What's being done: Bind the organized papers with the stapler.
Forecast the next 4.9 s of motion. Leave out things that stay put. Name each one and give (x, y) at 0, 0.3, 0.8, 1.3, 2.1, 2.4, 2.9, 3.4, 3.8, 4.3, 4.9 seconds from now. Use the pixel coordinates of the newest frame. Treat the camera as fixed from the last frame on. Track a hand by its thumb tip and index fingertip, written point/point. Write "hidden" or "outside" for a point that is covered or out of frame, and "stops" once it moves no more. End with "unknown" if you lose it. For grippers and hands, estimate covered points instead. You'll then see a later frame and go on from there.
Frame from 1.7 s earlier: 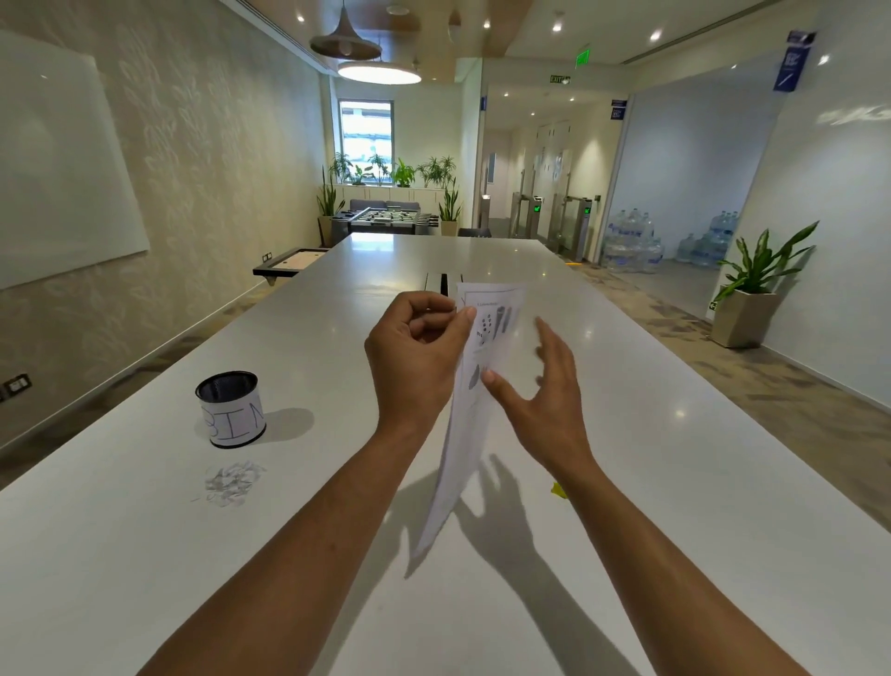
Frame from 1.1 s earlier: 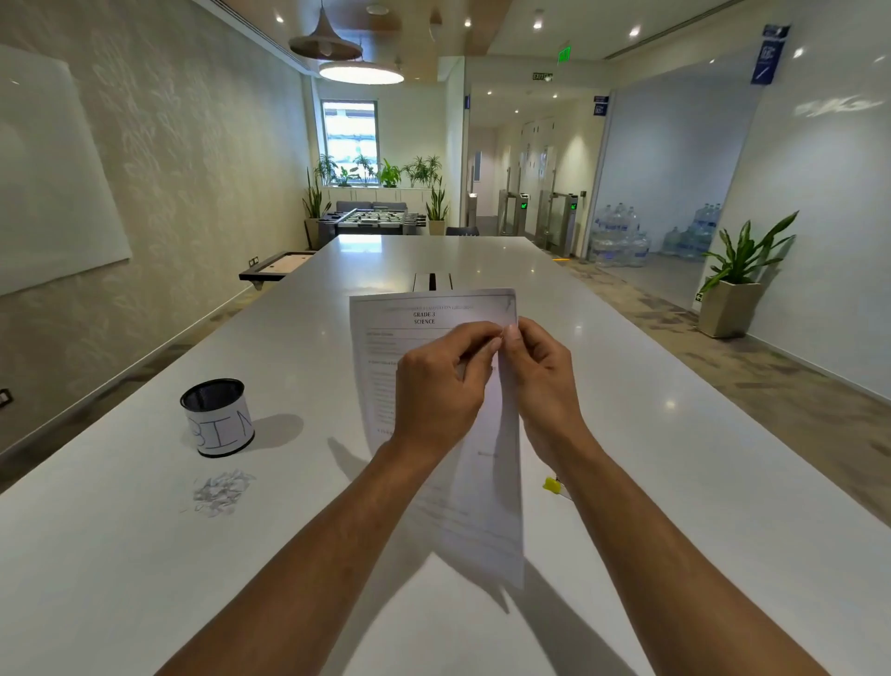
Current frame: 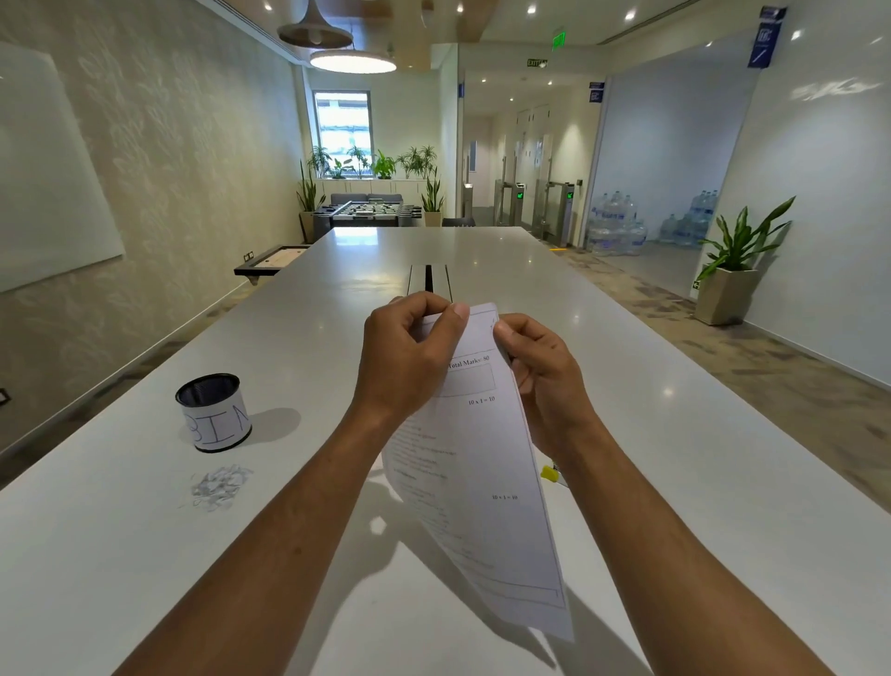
printed paper sheets: (476, 467) (478, 467) (473, 464) (487, 457) (483, 463) (474, 463) (464, 473) (518, 456) (536, 438) (542, 428) (553, 416)
yellow and silver stapler: (553, 475) (553, 475) (553, 475) (553, 475) (553, 475) (553, 475) (587, 460) (589, 406) (553, 413) stops
left hand: (457, 301)/(459, 324) (467, 306)/(463, 321) (455, 304)/(454, 319) (390, 278)/(425, 269) (446, 387)/(454, 391) (435, 434)/(435, 402) (426, 450)/(426, 419) (492, 432)/(486, 405) (502, 416)/(496, 385) (523, 414)/(505, 391) (542, 426)/(514, 404)
right hand: (496, 322)/(479, 333) (502, 327)/(480, 337) (500, 321)/(467, 313) (452, 385)/(440, 376) (539, 406)/(530, 409) (565, 421)/(567, 432) (573, 468)/(583, 476) (575, 414)/(584, 427) (547, 421)/(560, 435) (551, 413)/(565, 417) (561, 424)/(588, 408)

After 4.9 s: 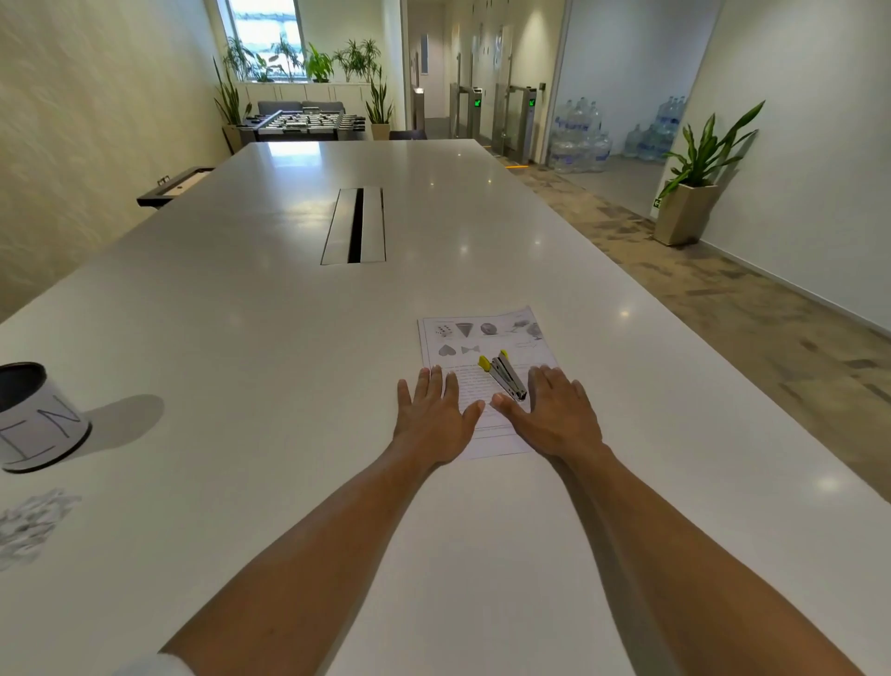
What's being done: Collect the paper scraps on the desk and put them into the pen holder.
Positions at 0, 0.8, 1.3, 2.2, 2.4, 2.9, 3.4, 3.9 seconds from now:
black pen holder labelled BIN: (33, 417) (33, 417) (33, 417) (33, 417) (36, 411) (110, 407) (110, 450) (103, 454)
pile of paper scraps: (31, 527) (31, 527) (31, 527) (31, 527) (35, 513) (42, 510) (48, 507) hidden
left hand: (477, 399)/(447, 368) (407, 416)/(364, 378) (209, 485)/(161, 447) (67, 505)/(74, 464) (48, 503)/(73, 496) (28, 514)/(57, 505) (47, 517)/(44, 481) (10, 545)/(50, 514)
right hand: (500, 395)/(535, 368) (443, 414)/(487, 373) (258, 479)/(314, 419) (15, 435)/(13, 383) (20, 425)/(35, 397) (96, 425)/(108, 397) (103, 464)/(110, 441) (70, 495)/(120, 411)

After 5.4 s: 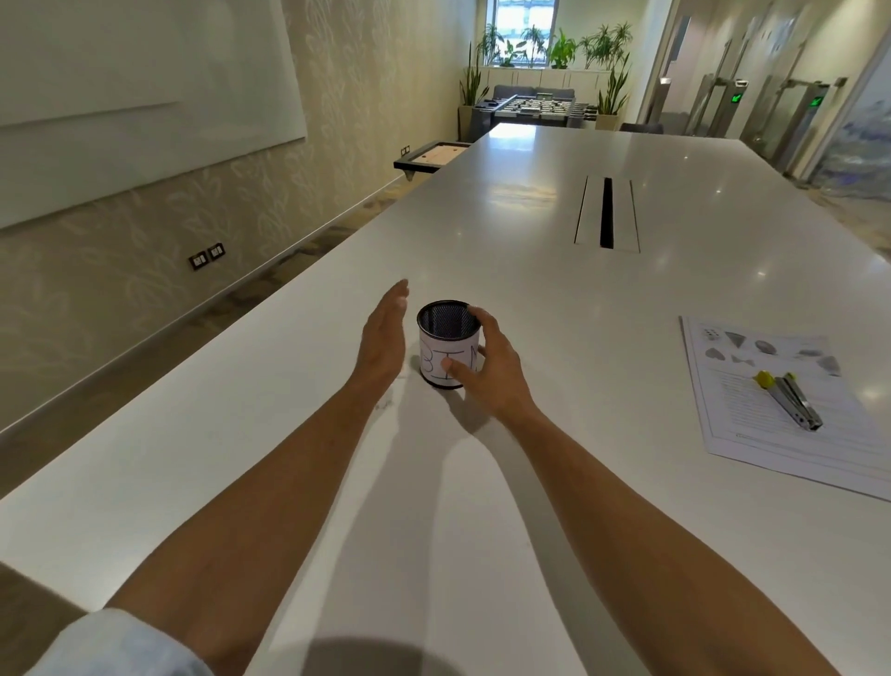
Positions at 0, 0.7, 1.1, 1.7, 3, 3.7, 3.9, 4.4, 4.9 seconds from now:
black pen holder labelled BIN: (448, 343) (426, 315) stops
pile of paper scraps: hidden (393, 382) (394, 384) (394, 388) (394, 387) (405, 375) (412, 340) (428, 276) hidden
left hand: (401, 298)/(408, 281) (375, 358)/(388, 356) (395, 377)/(399, 359) (377, 416)/(374, 373) (383, 391)/(390, 393) (383, 380)/(399, 377) (404, 336)/(410, 343) (416, 272)/(422, 269) (415, 274)/(424, 276)
right hand: (448, 362)/(468, 311) (432, 324)/(439, 308) (455, 345)/(452, 327) (437, 390)/(415, 366) (406, 386)/(405, 395) (411, 373)/(411, 376) (421, 332)/(415, 344) (449, 277)/(439, 276) (455, 280)/(442, 283)

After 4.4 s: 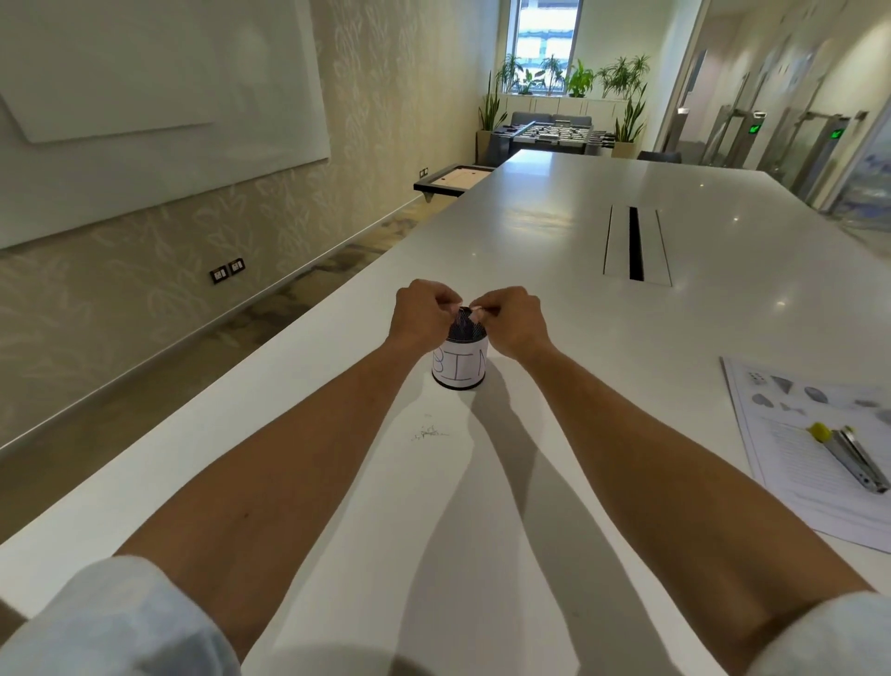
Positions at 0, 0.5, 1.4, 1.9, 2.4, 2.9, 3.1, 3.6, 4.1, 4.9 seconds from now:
small bunch of paper scraps: (427, 432) (427, 432) (425, 428) (422, 437) (425, 437) (427, 435) (427, 434) (430, 436) (433, 437) (441, 397)
left hand: (451, 306)/(458, 302) (450, 307)/(458, 310) (396, 421)/(420, 418) (405, 444)/(406, 416) (420, 443)/(421, 438) (423, 444)/(422, 441) (420, 442)/(423, 442) (413, 438)/(424, 437) (428, 445)/(429, 433) (410, 442)/(421, 436)
right hand: (486, 312)/(474, 310) (491, 315)/(477, 317) (457, 432)/(439, 429) (459, 438)/(473, 453) (437, 438)/(434, 439) (440, 434)/(438, 433) (435, 438)/(439, 433) (449, 436)/(441, 435) (445, 439)/(442, 440) (442, 429)/(442, 430)

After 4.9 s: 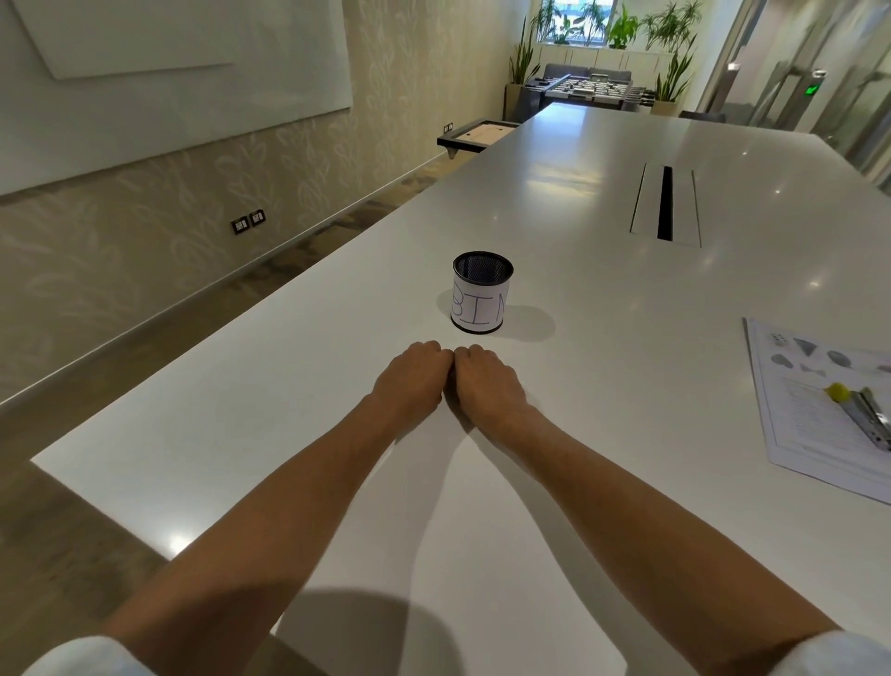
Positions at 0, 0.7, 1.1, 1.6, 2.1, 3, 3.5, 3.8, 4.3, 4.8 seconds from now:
small bunch of paper scraps: (461, 337) (470, 301) (486, 250) hidden hidden hidden hidden hidden hidden hidden
left hand: (429, 377)/(439, 373) (450, 308)/(449, 304) (485, 246)/(479, 236) (455, 274)/(458, 272) (433, 376)/(438, 367) (435, 361)/(440, 365) (423, 370)/(433, 373) (422, 358)/(431, 364) (443, 370)/(441, 370) (436, 360)/(441, 363)
right hand: (460, 367)/(460, 368) (490, 293)/(490, 304) (493, 249)/(495, 258) (491, 274)/(480, 276) (457, 377)/(465, 384) (462, 374)/(452, 374) (465, 368)/(456, 373) (459, 368)/(458, 373) (458, 380)/(451, 380) (461, 364)/(455, 371)

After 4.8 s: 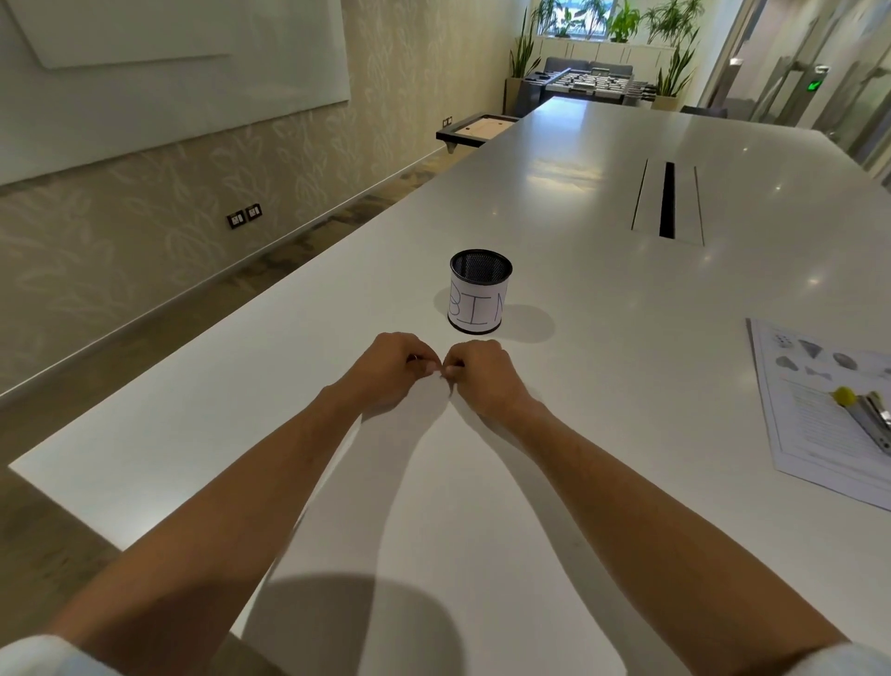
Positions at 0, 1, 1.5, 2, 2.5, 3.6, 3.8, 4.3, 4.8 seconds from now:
left hand: (431, 362)/(437, 365) (449, 372)/(452, 371) (434, 372)/(442, 375) (457, 254)/(460, 262) (470, 245)/(478, 243) (404, 342)/(407, 340) (410, 343)/(411, 337) (412, 342)/(415, 335) (410, 344)/(413, 342)
right hand: (457, 367)/(451, 374) (475, 374)/(463, 368) (469, 375)/(466, 368) (472, 363)/(458, 362) (457, 371)/(445, 374) (478, 371)/(467, 367) (491, 320)/(478, 324) (513, 259)/(497, 260) (461, 319)/(455, 321)

